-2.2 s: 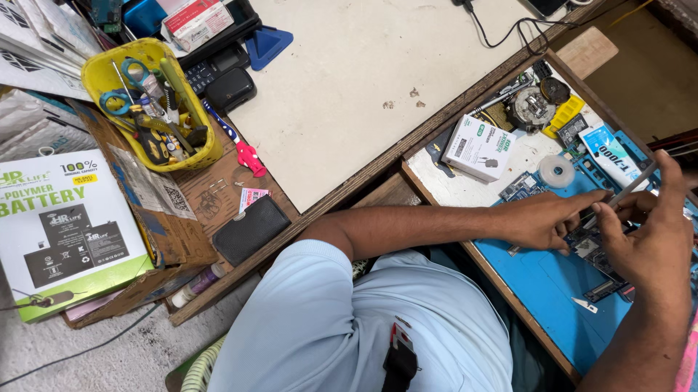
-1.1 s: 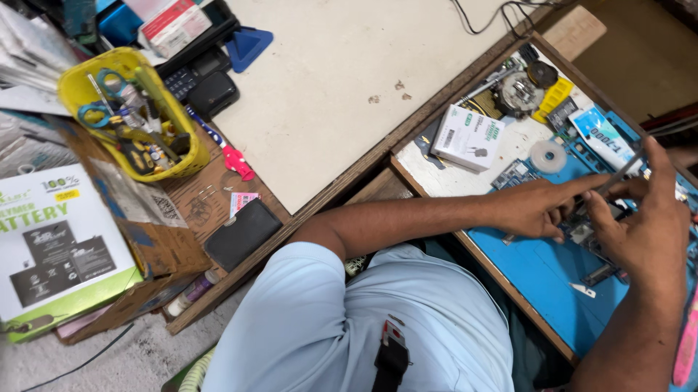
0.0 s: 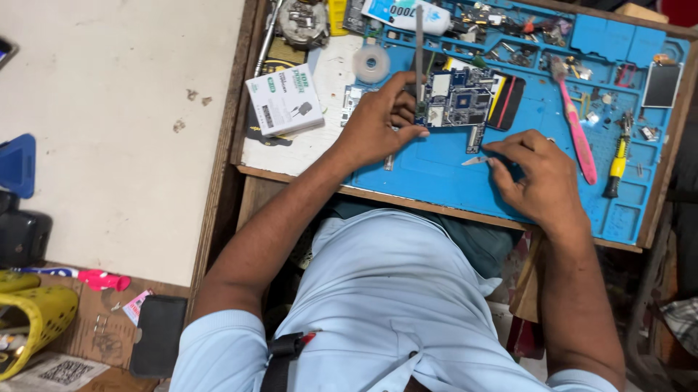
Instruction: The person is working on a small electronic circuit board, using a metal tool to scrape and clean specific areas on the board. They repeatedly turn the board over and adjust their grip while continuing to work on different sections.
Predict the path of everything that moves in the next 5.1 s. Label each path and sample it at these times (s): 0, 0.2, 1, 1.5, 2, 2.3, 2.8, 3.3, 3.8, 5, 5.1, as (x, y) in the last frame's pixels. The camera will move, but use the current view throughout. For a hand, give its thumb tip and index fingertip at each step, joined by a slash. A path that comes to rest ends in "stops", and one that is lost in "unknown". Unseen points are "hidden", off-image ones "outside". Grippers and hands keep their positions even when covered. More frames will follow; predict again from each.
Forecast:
blue circuit board: (456, 100) (456, 100) (456, 104) (451, 121) (446, 123) (444, 122) (442, 122) (442, 126) stops
small scalpel blade: (476, 161) (474, 163) hidden hidden (446, 105) (440, 106) (438, 101) hidden hidden hidden hidden
long thin metal strip: (419, 52) (421, 51) (422, 53) (441, 61) (441, 61) (442, 59) (442, 58) (440, 59) stops
left hand: (427, 134)/(426, 81) (423, 135)/(424, 82) (423, 138)/(424, 76) (420, 147)/(437, 83) (420, 140)/(433, 80) stops
right hand: (492, 162)/(489, 149) (485, 166)/(487, 155) (488, 182)/(492, 173) (477, 117)/(470, 109) (460, 106)/(455, 102) (454, 105)/(453, 100) (453, 102)/(450, 97) (455, 112)/(443, 100) (458, 114)/(443, 106) stops

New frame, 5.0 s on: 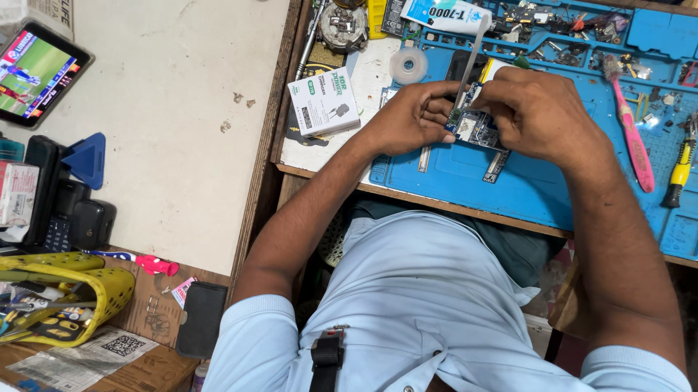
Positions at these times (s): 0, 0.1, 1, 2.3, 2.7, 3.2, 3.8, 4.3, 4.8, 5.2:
long thin metal strip: (472, 59) (472, 58) (473, 58) (473, 60) (474, 60) (471, 62) (470, 59) (475, 55) (487, 48) (481, 53)
right hand: (499, 112)/(477, 104) (499, 112)/(477, 103) (486, 122)/(475, 106) (486, 125)/(478, 107) (488, 118)/(480, 107) (483, 119)/(476, 110) (479, 120)/(476, 110) (488, 111)/(481, 100) (502, 97)/(478, 89) (496, 99)/(472, 91)

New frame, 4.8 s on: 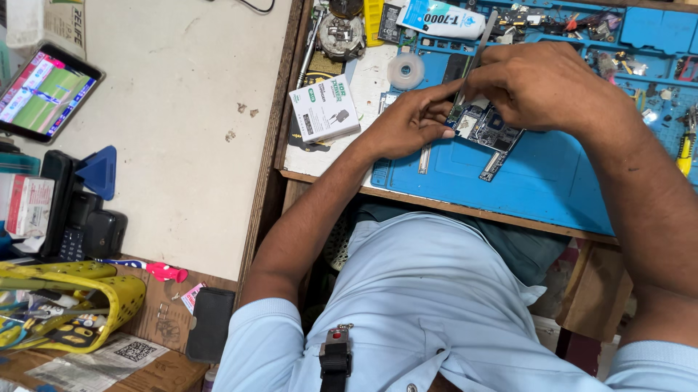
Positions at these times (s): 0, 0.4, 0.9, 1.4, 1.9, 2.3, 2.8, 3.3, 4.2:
blue circuit board: (487, 124) (486, 127) (487, 127) (488, 123) (490, 117) (473, 137) (454, 146) stops
small scalpel blade: hidden hidden hidden hidden (481, 92) (479, 108) (477, 133) stops
long thin metal strip: (480, 51) (474, 57) (473, 57) (477, 56) (476, 52) (501, 73) (491, 133) (488, 168) (488, 168)
left hand: (449, 135)/(463, 79) (448, 137)/(465, 80) (452, 138)/(468, 81) (452, 138)/(468, 79) (450, 132)/(467, 74) (440, 122)/(466, 90) (450, 114)/(457, 99) (453, 116)/(456, 103) (454, 116)/(464, 106)
right hand: (496, 97)/(473, 91) (491, 100)/(467, 93) (495, 104)/(463, 97) (493, 100)/(473, 92) (501, 66)/(516, 61) (561, 39)/(589, 30) (501, 132)/(497, 111) (509, 127)/(509, 113) (483, 147)/(479, 128)

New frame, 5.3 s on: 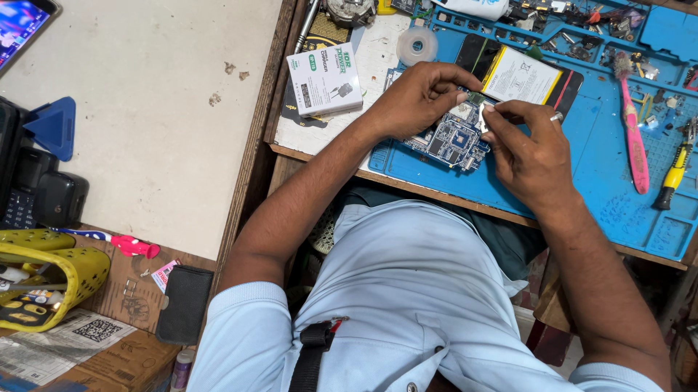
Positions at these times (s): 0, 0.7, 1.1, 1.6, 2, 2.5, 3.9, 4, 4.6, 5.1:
blue circuit board: (460, 134) (462, 132) (462, 131) (461, 133) (461, 133) (461, 133) (455, 134) (454, 132) (472, 141) (505, 87)
small scalpel blade: (483, 118) (483, 116) (487, 113) (490, 115) (492, 111) (494, 110) (491, 103) (490, 102) (502, 108) hidden
left hand: (465, 97)/(477, 87) (466, 95)/(477, 82) (464, 93)/(476, 82) (463, 95)/(475, 84) (464, 95)/(478, 83) (466, 95)/(478, 86) (461, 115)/(472, 90) (461, 116)/(472, 92) (470, 120)/(481, 95) (474, 95)/(464, 38)
right hand: (482, 136)/(485, 112) (479, 134)/(487, 108) (488, 128)/(489, 107) (496, 126)/(490, 109) (508, 117)/(499, 106) (517, 114)/(506, 110) (505, 112)/(504, 109) (506, 112)/(506, 109) (516, 114)/(520, 114) (559, 96)/(562, 91)

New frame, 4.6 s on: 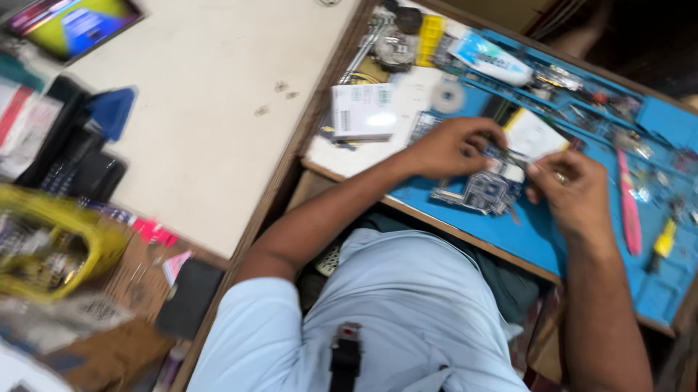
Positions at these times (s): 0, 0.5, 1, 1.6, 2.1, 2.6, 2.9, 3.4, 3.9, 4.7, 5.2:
blue circuit board: (491, 185) (524, 143) (537, 158) (529, 171) (514, 181) (516, 170) stops
small scalpel blade: (519, 162) hidden hidden hidden hidden (508, 197) (499, 185) stops
left hand: (491, 167)/(502, 147) (497, 146)/(493, 100) (499, 175)/(514, 143) (490, 196)/(530, 131) (489, 208)/(535, 143) (485, 196)/(525, 139) (485, 195)/(525, 137) (484, 195)/(525, 133) (483, 193)/(519, 131) stops
right hand: (531, 169)/(535, 169) (570, 156)/(572, 154) (574, 153)/(581, 159) (554, 162)/(567, 165) (539, 169)/(546, 167) (508, 205)/(514, 197) (503, 198)/(505, 187) (501, 202)/(499, 191) (504, 202)/(501, 193) (506, 197)/(505, 189) (499, 202)/(498, 194)

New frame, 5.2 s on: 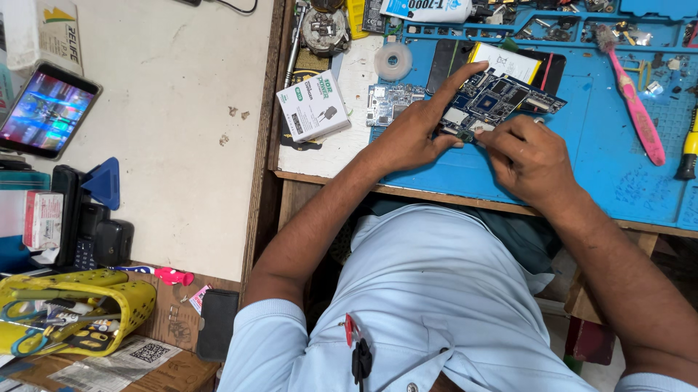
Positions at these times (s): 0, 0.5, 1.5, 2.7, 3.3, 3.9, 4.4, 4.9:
right hand: (486, 147)/(480, 140) (494, 144)/(482, 137) (498, 140)/(486, 134) (488, 138)/(487, 131) (487, 138)/(482, 130) (495, 142)/(479, 130) (500, 144)/(484, 133) (501, 146)/(489, 137)

